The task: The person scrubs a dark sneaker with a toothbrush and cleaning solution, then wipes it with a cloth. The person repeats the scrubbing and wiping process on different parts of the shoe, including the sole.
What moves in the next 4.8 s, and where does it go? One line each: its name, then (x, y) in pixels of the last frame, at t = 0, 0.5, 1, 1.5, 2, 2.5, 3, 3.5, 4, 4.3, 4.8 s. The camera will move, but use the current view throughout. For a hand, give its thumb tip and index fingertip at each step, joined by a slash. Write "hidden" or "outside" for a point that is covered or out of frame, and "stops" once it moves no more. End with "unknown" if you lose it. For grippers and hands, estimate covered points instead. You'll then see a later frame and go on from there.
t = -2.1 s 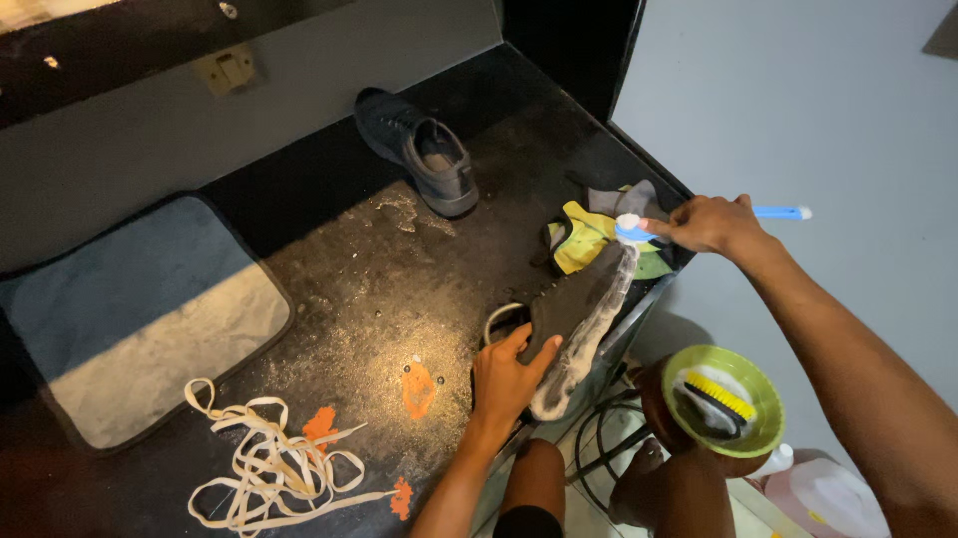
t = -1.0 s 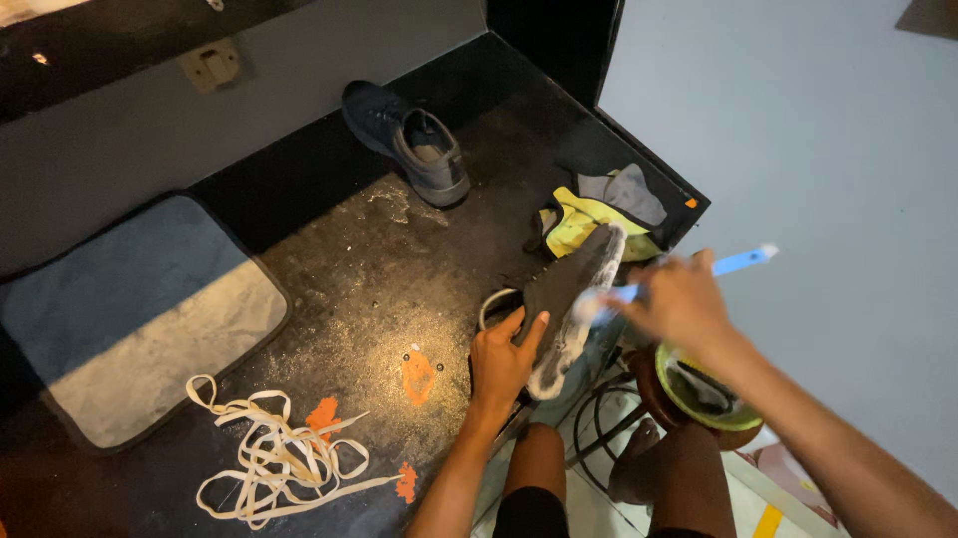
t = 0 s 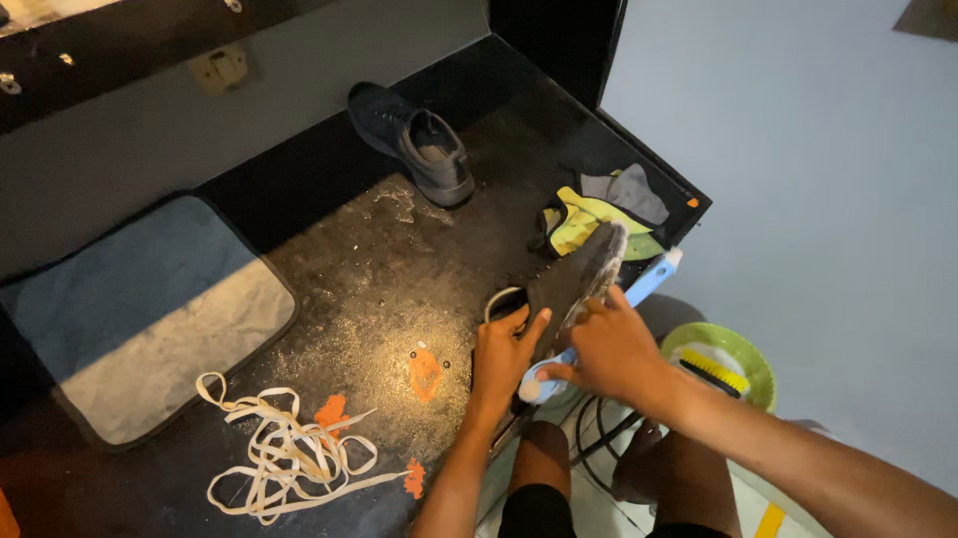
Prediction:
blue long-handled toothbrush: (602, 329) (578, 330) (650, 288) (636, 302) (679, 260) (668, 266) (682, 245) (660, 258) (692, 185) (692, 181) (690, 203)
right hand: (547, 381)/(572, 357) (526, 391)/(556, 366) (575, 341)/(610, 318) (580, 342)/(605, 329) (610, 302)/(646, 298) (605, 311)/(628, 295) (607, 286)/(642, 283) (593, 315)/(627, 301) (617, 233)/(660, 224) (620, 222)/(654, 220) (618, 246)/(651, 238)

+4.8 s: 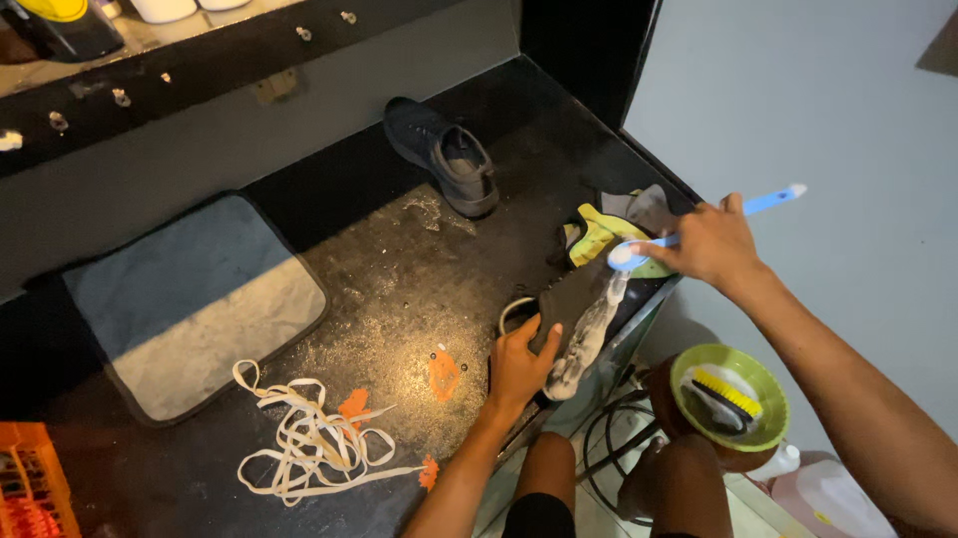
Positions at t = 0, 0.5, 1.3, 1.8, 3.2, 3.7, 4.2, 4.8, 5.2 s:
blue long-handled toothbrush: (707, 224) (653, 291) (631, 315) (596, 347) (697, 257) (679, 270) (717, 214) (710, 216) (716, 209)
right hand: (635, 262)/(668, 256) (594, 335)/(622, 321) (569, 366)/(601, 354) (549, 397)/(572, 374) (627, 287)/(656, 279) (622, 314)/(647, 302) (646, 238)/(674, 242) (648, 247)/(676, 259) (650, 230)/(675, 235)

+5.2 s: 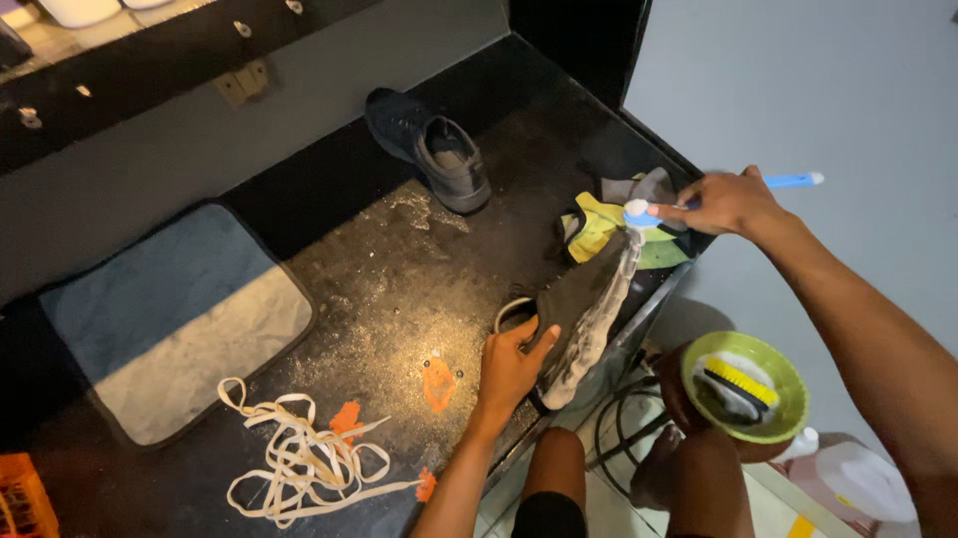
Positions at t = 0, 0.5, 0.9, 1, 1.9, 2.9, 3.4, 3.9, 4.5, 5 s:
blue long-handled toothbrush: (723, 194) (702, 229) (653, 322) (670, 306) (660, 318) (700, 282) (667, 320) (624, 345) (716, 262) (686, 265)
right hand: (652, 221)/(679, 224) (633, 279)/(664, 270) (592, 358)/(617, 340) (603, 347)/(627, 332) (586, 358)/(622, 344) (613, 319)/(656, 313) (589, 367)/(628, 354) (550, 396)/(598, 377) (623, 292)/(660, 278) (606, 311)/(640, 297)

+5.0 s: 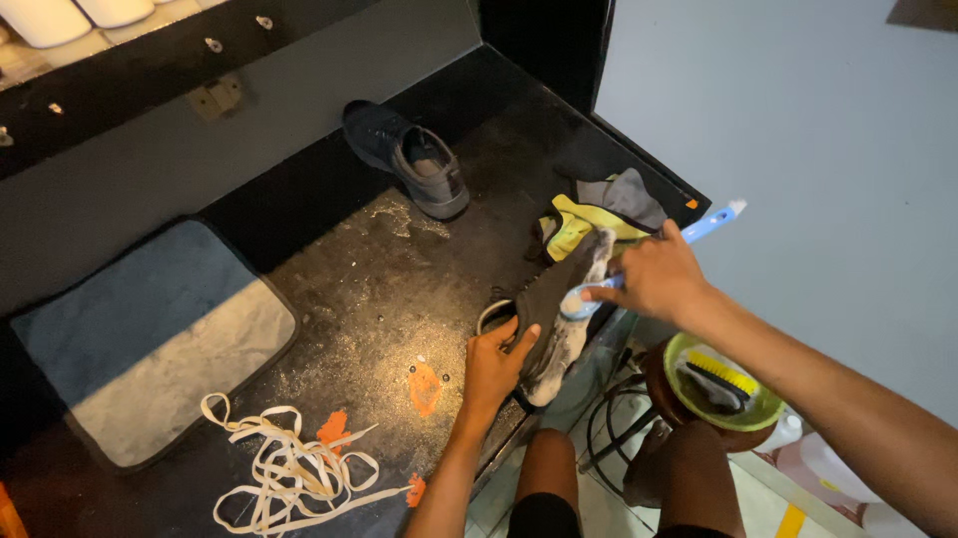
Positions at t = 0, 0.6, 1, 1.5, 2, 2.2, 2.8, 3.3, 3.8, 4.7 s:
blue long-handled toothbrush: (654, 257) (678, 207) (641, 311) (636, 338) (745, 385) (752, 406) (724, 414) stops
yellow and gray cloth: (599, 214) (599, 214) (599, 214) (599, 214) (599, 214) (599, 214) (599, 214) (638, 187) (559, 311) (520, 359)
left hand: (540, 335)/(527, 319) (538, 335)/(524, 319) (539, 336)/(525, 321) (540, 336)/(527, 322) (535, 336)/(526, 325) (534, 337)/(526, 328) (538, 333)/(529, 327) (536, 335)/(526, 331) (522, 334)/(515, 323) (515, 344)/(527, 327)
right hand: (585, 307)/(617, 293) (606, 224)/(645, 229) (571, 338)/(601, 330) (575, 368)/(600, 365) (703, 380)/(709, 372) (713, 397)/(724, 398) (664, 262)/(669, 259) (673, 139)/(675, 134) (571, 289)/(574, 302) (512, 408)/(513, 361)

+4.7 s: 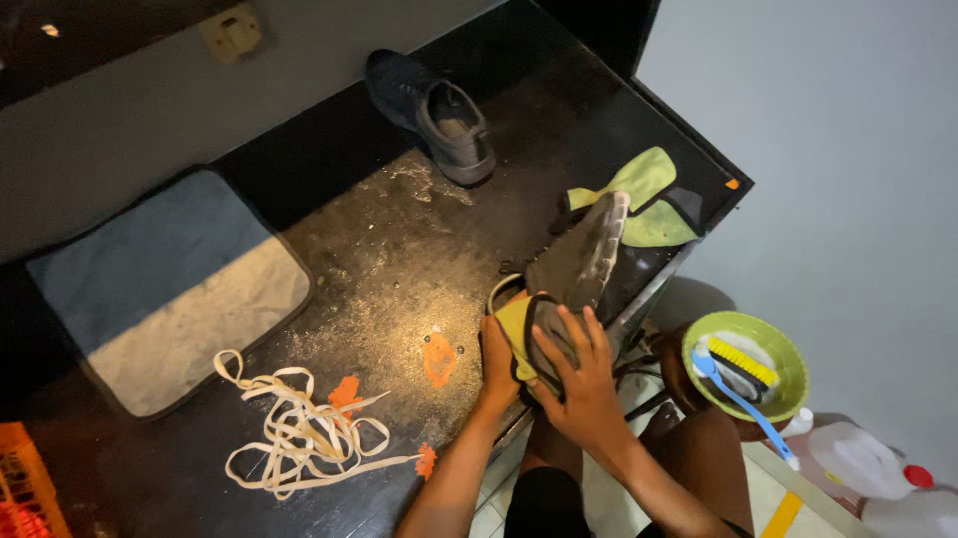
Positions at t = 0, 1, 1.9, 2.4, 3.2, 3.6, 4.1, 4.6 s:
yellow and gray cloth: (542, 335) (554, 361) (584, 270) (566, 297) (552, 359) (662, 187) (622, 183) (678, 139)
left hand: (539, 320)/(553, 303) (553, 306)/(548, 297) (560, 309)/(548, 294) (552, 313)/(554, 311) (550, 308)/(559, 316) (571, 315)/(551, 294) stops
right hand: (531, 385)/(536, 338) (564, 384)/(576, 392) (592, 317)/(600, 285) (567, 345)/(573, 318) (571, 411)/(555, 405) (686, 206)/(692, 186) (612, 200)/(615, 181) (701, 164)/(725, 163)

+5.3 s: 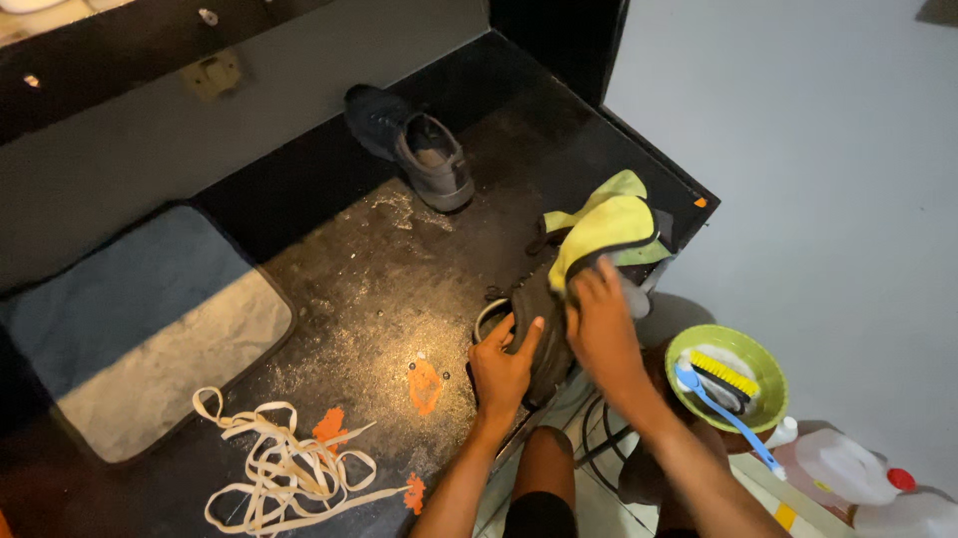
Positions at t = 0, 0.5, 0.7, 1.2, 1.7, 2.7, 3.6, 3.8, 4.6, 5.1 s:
dark unlaced sneaker: (545, 315) (547, 314) (548, 310) (552, 308) (554, 301) (553, 298) (549, 302) (549, 299) (563, 300) (584, 300)
yellow and gray cloth: (608, 244) (602, 235) (597, 227) (601, 290) (583, 323) (576, 351) (571, 365) (576, 363) (648, 241) (645, 224)
left hand: (549, 329)/(521, 320) (549, 332)/(529, 319) (541, 331)/(524, 321) (541, 330)/(525, 321) (542, 333)/(523, 324) (526, 327)/(532, 343) (521, 325)/(519, 323) (520, 325)/(521, 322) (540, 350)/(527, 339) (540, 351)/(515, 327)
right hand: (570, 311)/(576, 292) (565, 244)/(586, 238) (568, 235)/(584, 233) (564, 346)/(573, 336) (559, 335)/(584, 318) (540, 408)/(539, 386) (533, 412)/(545, 394) (547, 407)/(554, 380) (633, 267)/(626, 258) (655, 230)/(658, 231)

